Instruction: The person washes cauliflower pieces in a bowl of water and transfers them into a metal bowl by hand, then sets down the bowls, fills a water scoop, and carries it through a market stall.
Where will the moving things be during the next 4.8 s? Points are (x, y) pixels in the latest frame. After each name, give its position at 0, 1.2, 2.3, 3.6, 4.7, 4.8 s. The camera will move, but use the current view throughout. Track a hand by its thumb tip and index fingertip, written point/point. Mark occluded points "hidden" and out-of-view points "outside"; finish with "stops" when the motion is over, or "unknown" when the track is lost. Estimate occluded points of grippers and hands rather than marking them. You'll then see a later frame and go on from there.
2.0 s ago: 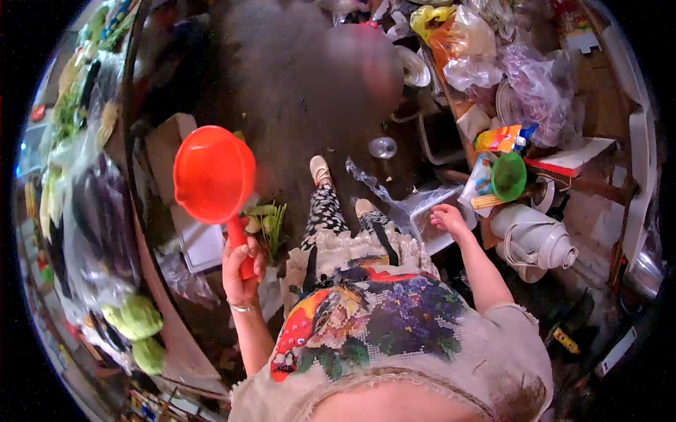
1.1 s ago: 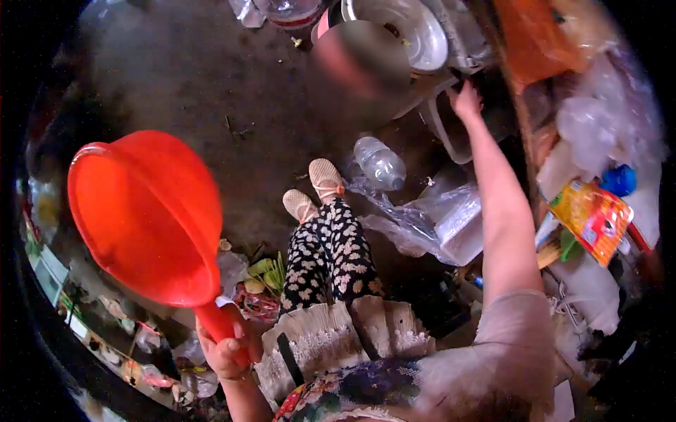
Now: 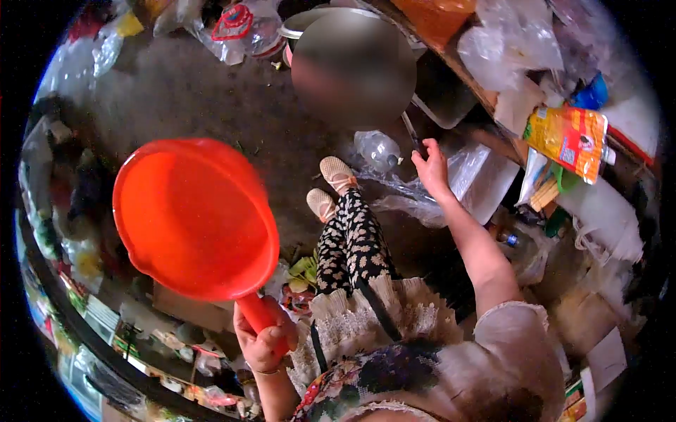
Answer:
red plastic water scoop: (199, 224) (451, 319) (460, 339) (278, 176) (292, 185) (289, 196)
metal ladle with black grip: (408, 127) (466, 274) (475, 237) (435, 82) (444, 98) (456, 108)
left hand: (276, 326)/(255, 285) (425, 391)/(412, 354) (450, 389)/(441, 358) (323, 237)/(305, 220) (329, 260)/(315, 235) (328, 281)/(313, 249)
right hand: (415, 153)/(424, 143) (460, 290)/(452, 290) (475, 266)/(469, 265) (439, 87)/(441, 92) (448, 126)/(452, 114) (460, 150)/(466, 128)

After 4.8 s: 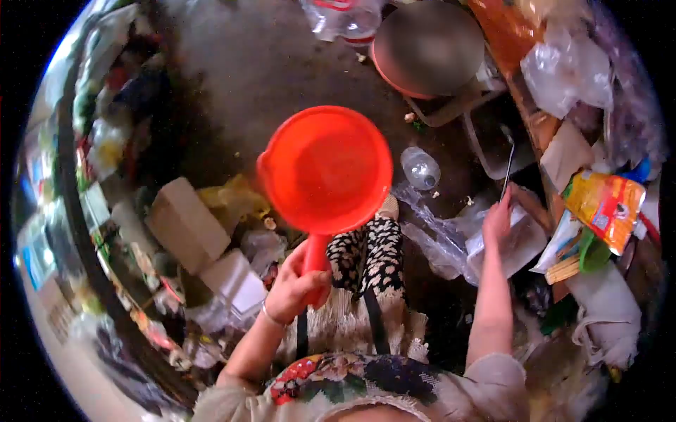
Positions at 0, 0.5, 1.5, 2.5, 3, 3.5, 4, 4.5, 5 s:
red plastic water scoop: (325, 174) (201, 309) hidden hidden hidden hidden hidden hidden hidden
metal ladle with black grip: (509, 164) (499, 207) (206, 29) hidden hidden hidden hidden hidden hidden
left hand: (327, 274)/(324, 237) (256, 402)/(255, 360) (43, 272)/(47, 247) unknown
right hand: (498, 205)/(512, 186) (492, 261)/(506, 239) (225, 83)/(230, 77) unknown

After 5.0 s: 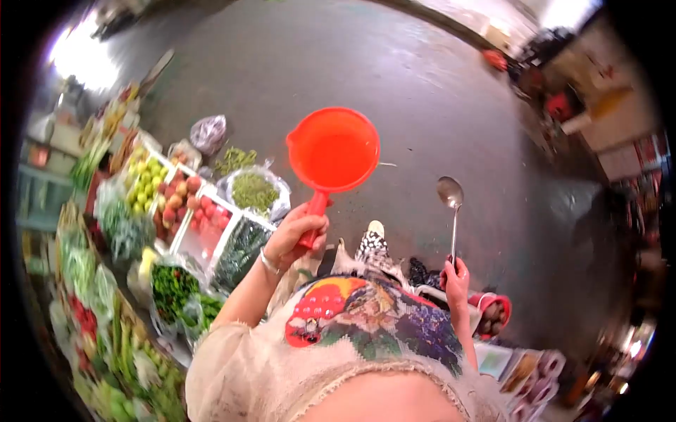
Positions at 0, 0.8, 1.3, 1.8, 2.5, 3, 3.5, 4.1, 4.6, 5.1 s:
red plastic water scoop: (333, 153) (260, 32) (224, 17) (178, 24) (131, 43) (101, 69) (82, 90) (65, 124) (52, 162) (41, 206)
metal ladle with black grip: (454, 222) (288, 21) (236, 8) (185, 11) outside (138, 21) (134, 39) (79, 109) (56, 151) (43, 194)
left hand: (323, 223)/(332, 209) (268, 52)/(269, 55) (229, 24)/(231, 28) (182, 26)/(184, 28) (139, 37)/(141, 39) (109, 62)/(110, 63) (90, 80)/(91, 80) (70, 113)/(71, 116) (55, 151)/(56, 152) (43, 195)/(44, 197)
right hand: (447, 265)/(445, 262) (320, 27)/(316, 24) (252, 0)/(255, 2) (195, 0)/(197, 4) outside (141, 18)/(141, 20) (133, 34)/(133, 33) (79, 107)/(80, 107) (56, 146)/(59, 145) (41, 181)/(41, 182)

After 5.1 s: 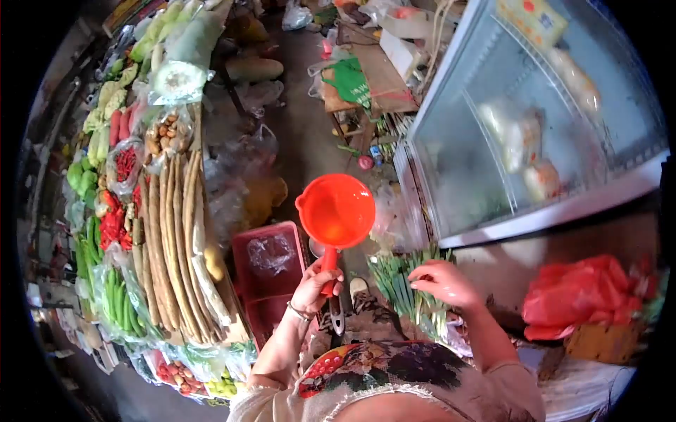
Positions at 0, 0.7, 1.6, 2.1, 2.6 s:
red plastic water scoop: (336, 214) (262, 73) outside outside outside
metal ladle with black grip: (328, 280) (253, 120) (265, 8) outside outside
left hand: (337, 273)/(337, 262) (255, 106)/(261, 102) (267, 3)/(270, 4) outside outside
right hand: (415, 284)/(415, 279) (362, 181)/(369, 173) (332, 50)/(332, 53) (326, 11)/(328, 17) outside

